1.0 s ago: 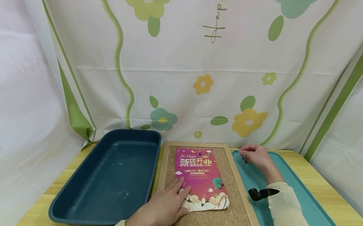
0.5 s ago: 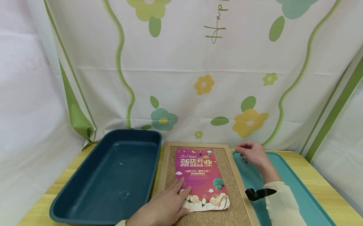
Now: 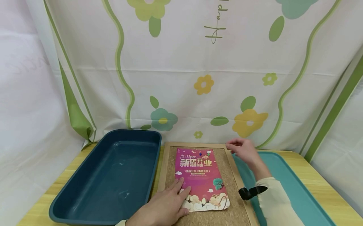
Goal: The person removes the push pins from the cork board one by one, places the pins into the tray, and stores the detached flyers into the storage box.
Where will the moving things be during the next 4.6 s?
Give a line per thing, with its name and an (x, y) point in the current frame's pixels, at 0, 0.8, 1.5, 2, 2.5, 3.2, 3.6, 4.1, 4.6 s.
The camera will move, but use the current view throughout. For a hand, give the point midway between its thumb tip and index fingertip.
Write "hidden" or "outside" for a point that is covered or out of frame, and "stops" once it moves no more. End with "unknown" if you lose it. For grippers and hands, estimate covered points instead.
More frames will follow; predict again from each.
right hand: (227, 145) (211, 142) (204, 146) (201, 152) (201, 154) stops

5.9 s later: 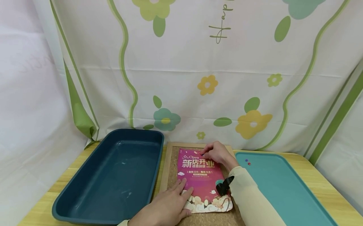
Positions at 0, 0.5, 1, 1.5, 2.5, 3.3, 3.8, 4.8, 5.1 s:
blue push pin: hidden hidden hidden hidden hidden hidden (204, 153) (213, 149) (216, 148)
right hand: (203, 156) (203, 156) (203, 156) (203, 156) (203, 156) (203, 156) (205, 153) (214, 150) (217, 150)

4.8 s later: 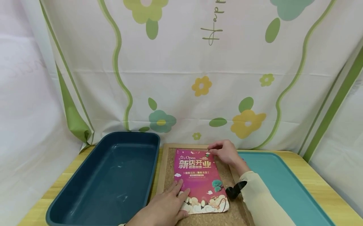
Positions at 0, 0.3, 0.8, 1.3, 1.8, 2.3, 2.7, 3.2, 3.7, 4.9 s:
blue push pin: (209, 149) (212, 148) (217, 149) (222, 150) (230, 150) (237, 151) (242, 152) (248, 152) (251, 154) (251, 162)
right hand: (210, 150) (213, 150) (218, 149) (223, 150) (231, 151) (239, 151) (243, 152) (249, 153) (253, 155) (253, 162)

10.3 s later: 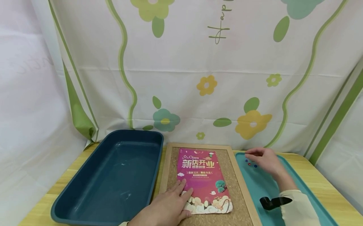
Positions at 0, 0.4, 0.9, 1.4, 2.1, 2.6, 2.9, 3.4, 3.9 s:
right hand: (247, 155) (240, 154) (235, 151) (231, 148) (221, 146) (213, 147) (211, 151) (211, 155) (210, 155)

